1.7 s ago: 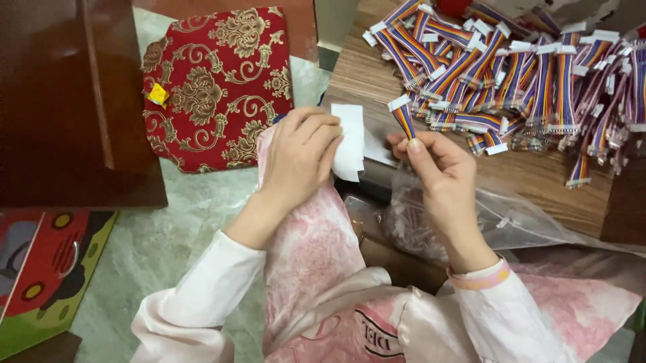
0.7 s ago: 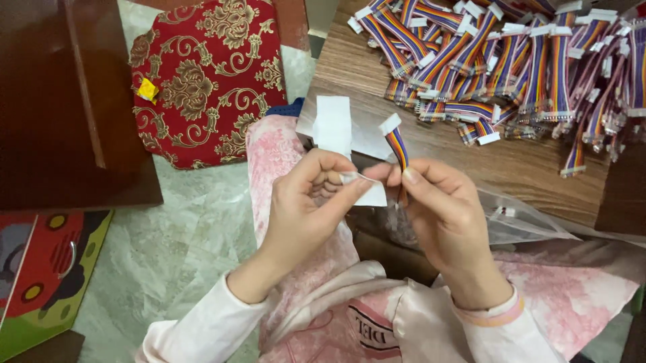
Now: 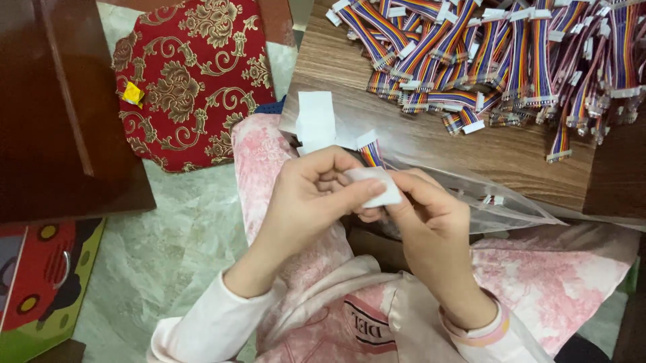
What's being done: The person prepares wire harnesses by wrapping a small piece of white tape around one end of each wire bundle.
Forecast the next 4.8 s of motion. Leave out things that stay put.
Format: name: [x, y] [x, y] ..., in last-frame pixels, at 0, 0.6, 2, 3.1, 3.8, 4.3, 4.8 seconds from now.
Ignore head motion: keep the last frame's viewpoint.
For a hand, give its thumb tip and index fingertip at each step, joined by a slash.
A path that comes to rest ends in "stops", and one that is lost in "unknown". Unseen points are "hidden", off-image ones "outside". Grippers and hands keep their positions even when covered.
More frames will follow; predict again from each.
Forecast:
rainbow wire harness: [372, 158] [369, 150] [387, 216] hidden hidden hidden hidden
piece of white tape: [376, 188] [369, 174] [380, 213] hidden hidden hidden hidden
rainbow wire harness: hidden hidden hidden hidden [555, 70] [469, 165] [389, 194]
left hand: [372, 192]/[366, 185] [377, 182]/[365, 179] [376, 223]/[375, 218] outside [535, 79]/[527, 81] [455, 168]/[460, 101] [389, 212]/[401, 184]
right hand: [387, 194]/[378, 178] [392, 198]/[391, 179] [403, 231]/[397, 215] [474, 223]/[523, 161] [521, 188]/[545, 130] [475, 195]/[464, 158] [408, 216]/[389, 235]

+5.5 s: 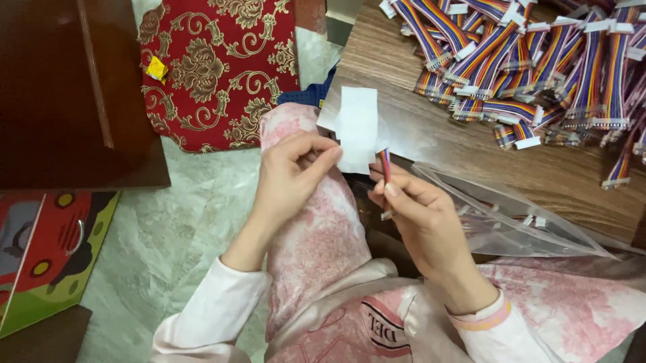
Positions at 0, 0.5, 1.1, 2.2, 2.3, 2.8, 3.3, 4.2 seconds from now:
rainbow wire harness: [387, 175] [406, 174] [430, 191] [416, 201] [412, 210] [418, 232] [428, 226] hidden
piece of white tape: hidden hidden [394, 201] [414, 199] [417, 195] [420, 232] [425, 226] hidden
left hand: [334, 155]/[333, 150] [362, 239]/[361, 223] [391, 209]/[389, 175] [408, 178]/[406, 174] [383, 219]/[403, 215] [413, 244]/[406, 243] [417, 232]/[425, 218] unknown
right hand: [389, 190]/[379, 195] [410, 187]/[397, 188] [443, 209]/[424, 203] [430, 224]/[437, 213] [430, 229]/[439, 218] [426, 246]/[423, 231] [436, 239]/[431, 228] [521, 235]/[593, 171]

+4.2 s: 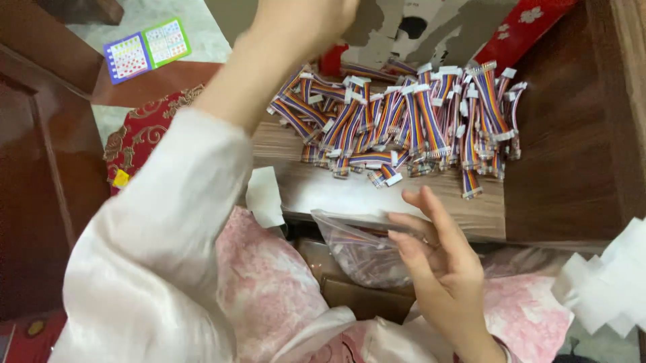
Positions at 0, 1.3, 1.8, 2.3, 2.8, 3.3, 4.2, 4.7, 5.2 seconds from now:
rainbow wire harness: hidden [339, 243] [316, 234] [323, 232] [317, 230] [289, 218] [286, 214] [285, 220] [282, 218]
right hand: [399, 250]/[424, 190] [350, 258]/[337, 271] [323, 249]/[311, 253] [328, 247]/[316, 251] [319, 243]/[308, 246] [291, 231]/[280, 227] [286, 226]/[278, 228] [284, 224]/[278, 225] [282, 222]/[275, 225]

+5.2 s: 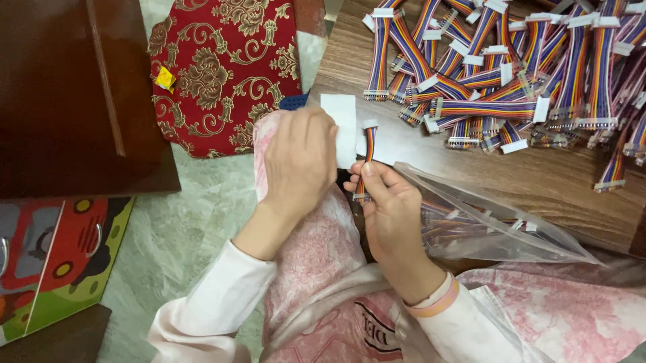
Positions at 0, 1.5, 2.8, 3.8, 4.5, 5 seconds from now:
rainbow wire harness: [367, 156] [452, 188] [426, 177] [409, 177] [422, 233] [408, 241]
piece of white tape: hidden [403, 203] [415, 203] [409, 203] [407, 234] [409, 242]
left hand: [337, 121]/[333, 128] [419, 219]/[391, 195] [421, 204]/[415, 200] [423, 196]/[404, 181] [406, 245]/[412, 243] [398, 255]/[406, 246]
right hand: [368, 162]/[357, 163] [453, 204]/[432, 208] [427, 216]/[428, 190] [423, 231]/[428, 218] [426, 247]/[446, 210] [421, 263]/[421, 245]

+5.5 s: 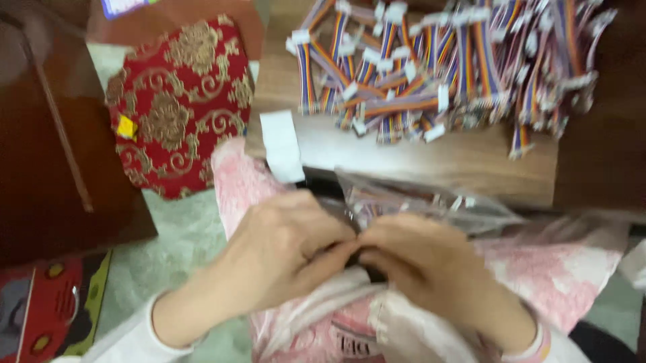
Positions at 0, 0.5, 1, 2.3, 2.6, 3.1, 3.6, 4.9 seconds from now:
rainbow wire harness: [364, 242] [381, 244] hidden hidden hidden hidden hidden hidden
piece of white tape: [364, 242] [380, 244] hidden hidden hidden hidden hidden hidden
rainbow wire harness: hidden hidden hidden [349, 223] [331, 239] [335, 211] [330, 191] [340, 188]
left hand: [348, 251]/[343, 248] [375, 258]/[369, 240] outside [348, 245]/[362, 229] [331, 255]/[341, 243] [247, 174]/[242, 173] [259, 171]/[252, 166] [275, 161]/[275, 155]
right hand: [368, 261]/[359, 244] [394, 252]/[386, 239] [488, 233]/[558, 154] [365, 238]/[346, 252] [345, 254]/[327, 261] [344, 233]/[329, 232] [335, 210]/[321, 205] [344, 207]/[329, 202]

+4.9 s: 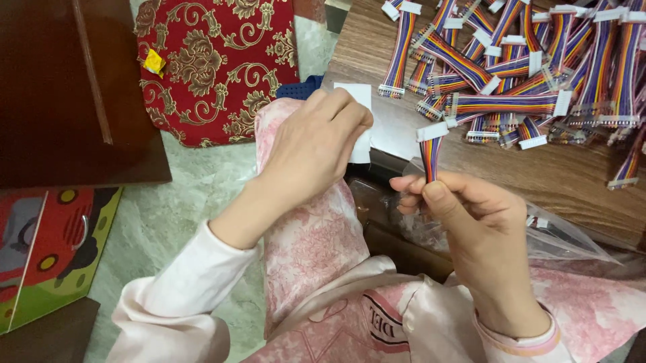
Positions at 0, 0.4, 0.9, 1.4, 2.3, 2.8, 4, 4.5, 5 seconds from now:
rainbow wire harness: [431, 168] [435, 168] [438, 166] [447, 163] [421, 173] [439, 170] [418, 165] [420, 181] [455, 221]
piece of white tape: hidden hidden hidden hidden [368, 213] [398, 187] [413, 189] [420, 186] [438, 216]
left hand: [363, 126]/[364, 120] [360, 139]/[360, 136] [359, 130]/[362, 127] [351, 130]/[355, 121] [364, 227]/[353, 207] [380, 194]/[389, 189] [426, 191]/[416, 202] [393, 160]/[394, 197] [428, 231]/[414, 227]
right hand: [431, 190]/[414, 181] [436, 188]/[420, 181] [438, 188]/[420, 179] [444, 186]/[430, 178] [424, 194]/[406, 190] [445, 187]/[425, 186] [437, 208]/[417, 184] [433, 210]/[440, 200] [439, 237]/[458, 192]

